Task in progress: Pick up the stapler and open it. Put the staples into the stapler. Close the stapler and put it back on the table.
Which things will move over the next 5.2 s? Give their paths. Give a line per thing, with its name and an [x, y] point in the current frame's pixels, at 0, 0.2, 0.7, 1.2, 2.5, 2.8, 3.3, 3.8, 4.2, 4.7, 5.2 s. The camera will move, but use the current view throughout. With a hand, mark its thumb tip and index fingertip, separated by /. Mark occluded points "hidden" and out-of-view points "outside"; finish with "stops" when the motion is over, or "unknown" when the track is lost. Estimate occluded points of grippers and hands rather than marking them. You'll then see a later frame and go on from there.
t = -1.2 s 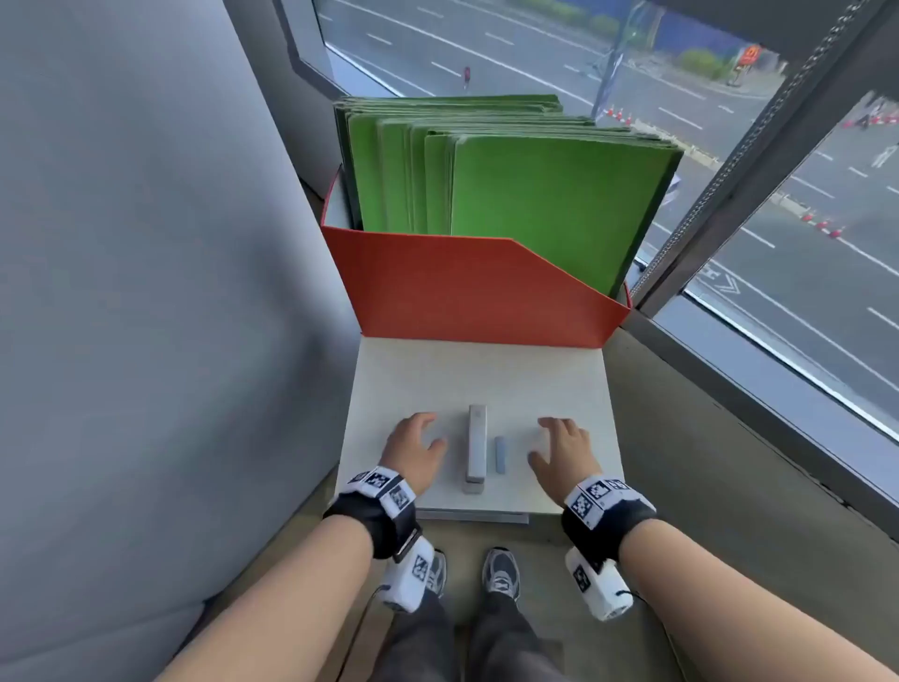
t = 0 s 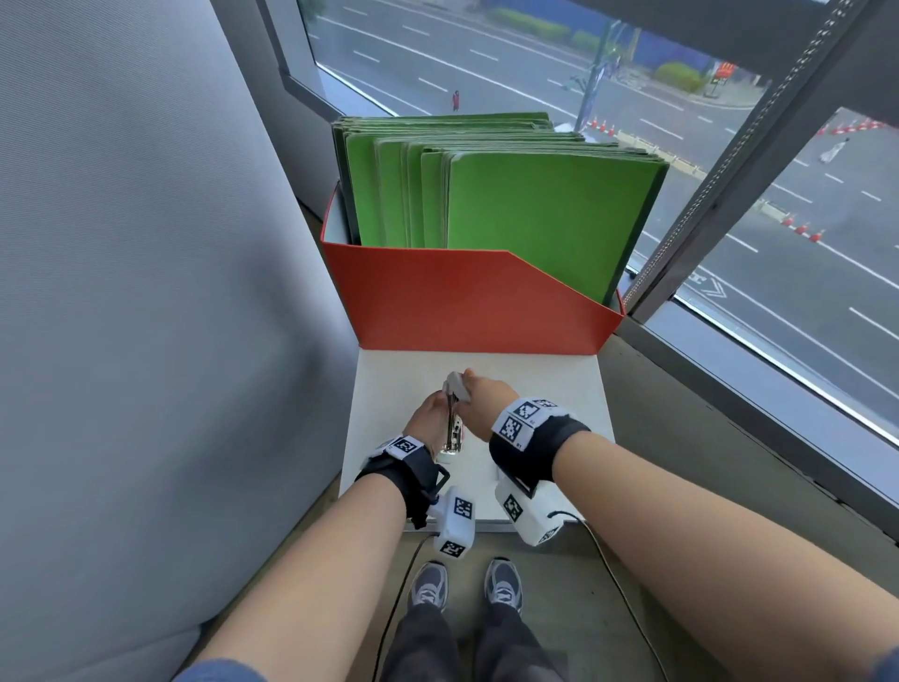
white stapler: [454, 416] [454, 414] [459, 414] [464, 410] [466, 414] [468, 415] [465, 412] [463, 419] [474, 427] [468, 422] [474, 429]
strip of staples: [501, 464] [501, 464] [501, 464] [501, 464] [472, 407] [472, 411] [468, 434] hidden hidden hidden hidden
left hand: [447, 392]/[464, 402] [445, 396]/[462, 403] [452, 425]/[472, 427] [455, 418]/[470, 409] [467, 420]/[469, 404] [465, 429]/[472, 407] [461, 416]/[468, 403] [461, 426]/[469, 411] [464, 438]/[476, 420] [455, 437]/[472, 415] [488, 397]/[488, 400]
right hand: [462, 398]/[467, 377] [461, 369]/[478, 382] [455, 356]/[487, 350] [495, 434]/[494, 412] [477, 413]/[474, 403] [476, 415]/[473, 406] [475, 436]/[473, 430] [478, 422]/[471, 429] [489, 349]/[483, 358] [474, 352]/[469, 347] [480, 454]/[478, 442]

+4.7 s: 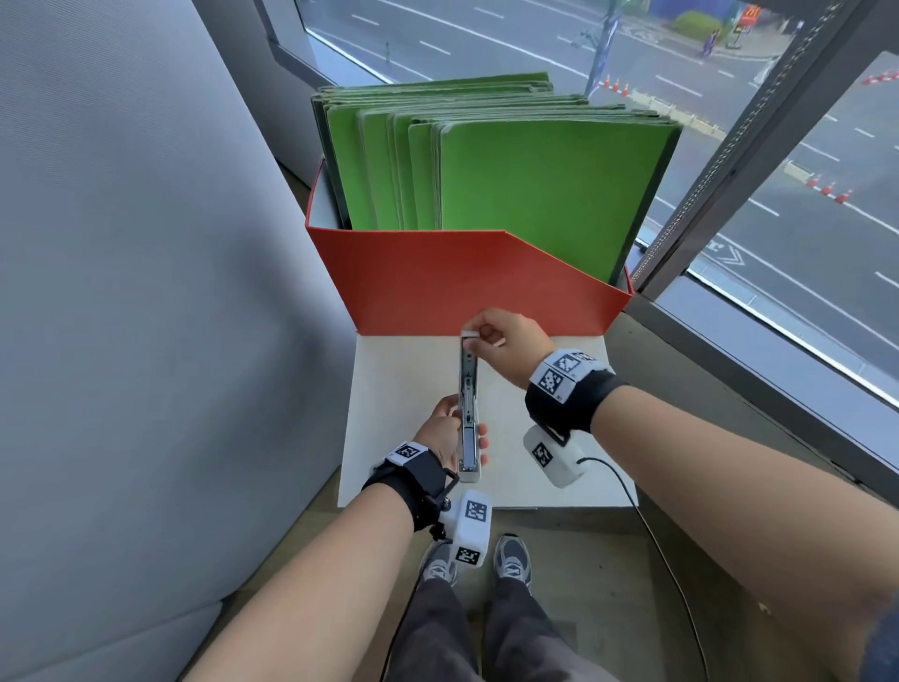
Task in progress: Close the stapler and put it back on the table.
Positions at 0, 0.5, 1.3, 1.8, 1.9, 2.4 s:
white stapler: [468, 411] [474, 418] [478, 412] [519, 367] [538, 368] [563, 371]
left hand: [455, 425]/[472, 402] [488, 385]/[488, 388] [496, 397]/[490, 395] [527, 360]/[524, 366] [549, 361]/[542, 370] [572, 371]/[565, 376]
right hand: [471, 339]/[467, 334] [480, 444]/[477, 433] [479, 429]/[482, 428] [520, 384]/[517, 378] [542, 386]/[540, 373] [565, 386]/[562, 369]

